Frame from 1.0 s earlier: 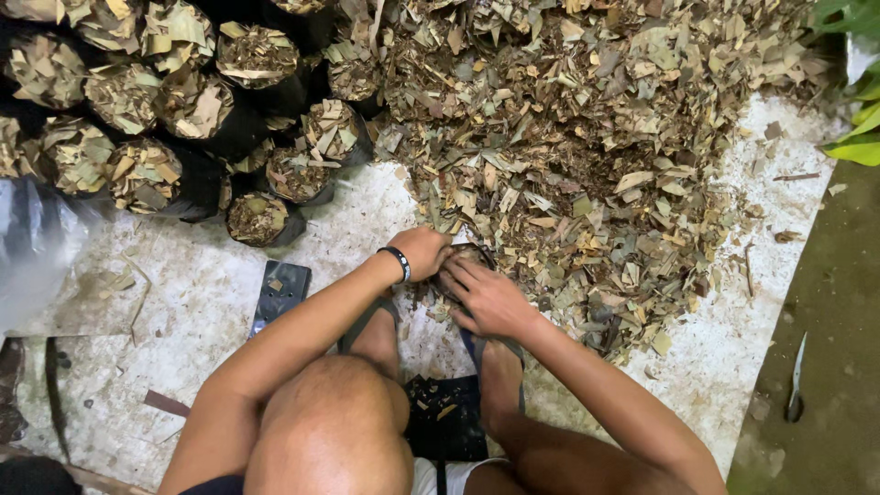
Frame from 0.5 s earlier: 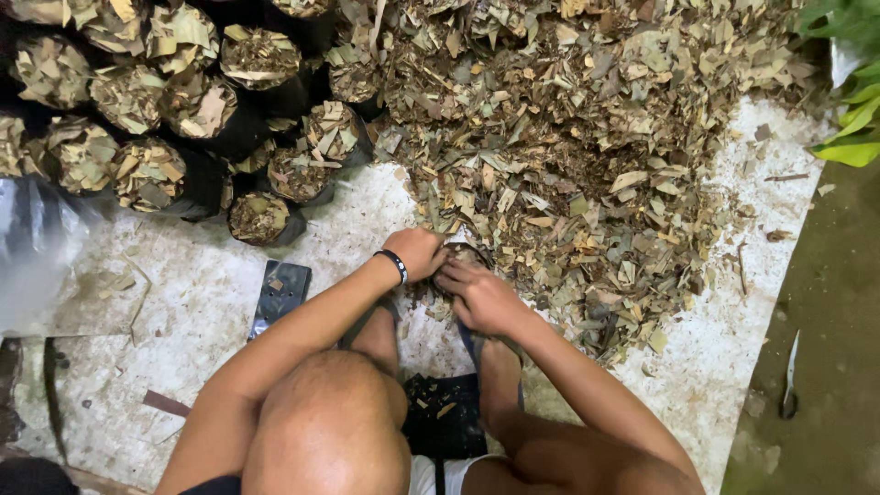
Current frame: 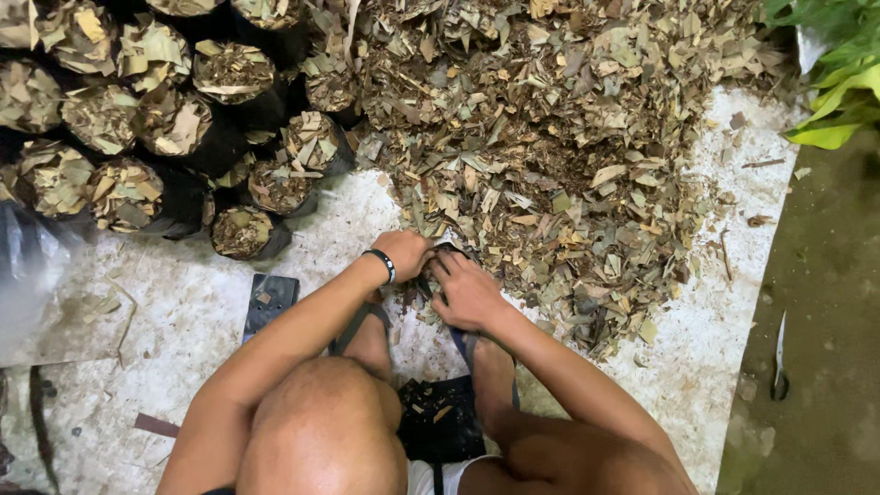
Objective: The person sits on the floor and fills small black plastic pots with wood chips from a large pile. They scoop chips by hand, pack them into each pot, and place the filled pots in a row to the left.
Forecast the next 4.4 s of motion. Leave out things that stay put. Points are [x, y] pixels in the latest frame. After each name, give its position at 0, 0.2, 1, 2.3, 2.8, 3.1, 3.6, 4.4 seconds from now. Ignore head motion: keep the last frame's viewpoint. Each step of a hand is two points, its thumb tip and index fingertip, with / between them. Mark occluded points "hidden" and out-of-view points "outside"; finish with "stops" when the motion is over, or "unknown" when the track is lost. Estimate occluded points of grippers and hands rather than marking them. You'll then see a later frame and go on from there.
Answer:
handful of wood chips: hidden hidden [551, 221] [440, 252] hidden hidden hidden hidden
left hand: [429, 254]/[427, 253] [431, 252]/[429, 252] [429, 259]/[417, 246] [424, 248]/[430, 237] [424, 245]/[426, 233] [412, 269]/[410, 254] [432, 280]/[421, 256] [418, 280]/[426, 251]
right hand: [435, 298]/[437, 261] [443, 291]/[437, 257] [556, 228]/[567, 206] [453, 288]/[433, 269] [452, 271]/[445, 259] [452, 291]/[444, 252] [441, 270]/[441, 250] [451, 290]/[432, 274]

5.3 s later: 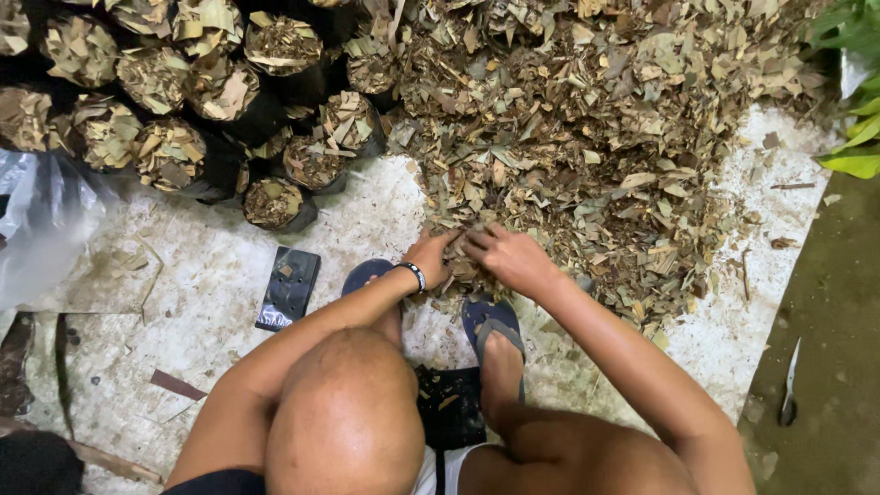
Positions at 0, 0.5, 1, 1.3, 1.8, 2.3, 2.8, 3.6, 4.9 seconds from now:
small black plastic pot: [461, 261] [456, 261] [454, 255] [448, 253] [448, 257] [444, 261] [469, 260] [482, 262] [479, 268]
left hand: [452, 269]/[459, 231] [446, 269]/[463, 225] [442, 252]/[438, 233] [442, 255]/[434, 236] [448, 251]/[436, 235] [438, 260]/[422, 263] [444, 259]/[454, 227] [465, 273]/[461, 269] [471, 261]/[477, 244]
right hand: [492, 262]/[466, 242] [469, 263]/[468, 253] [468, 276]/[446, 243] [458, 258]/[454, 246] [449, 289]/[451, 243] [457, 260]/[449, 250] [493, 252]/[482, 221] [490, 260]/[493, 266] [496, 278]/[490, 255]

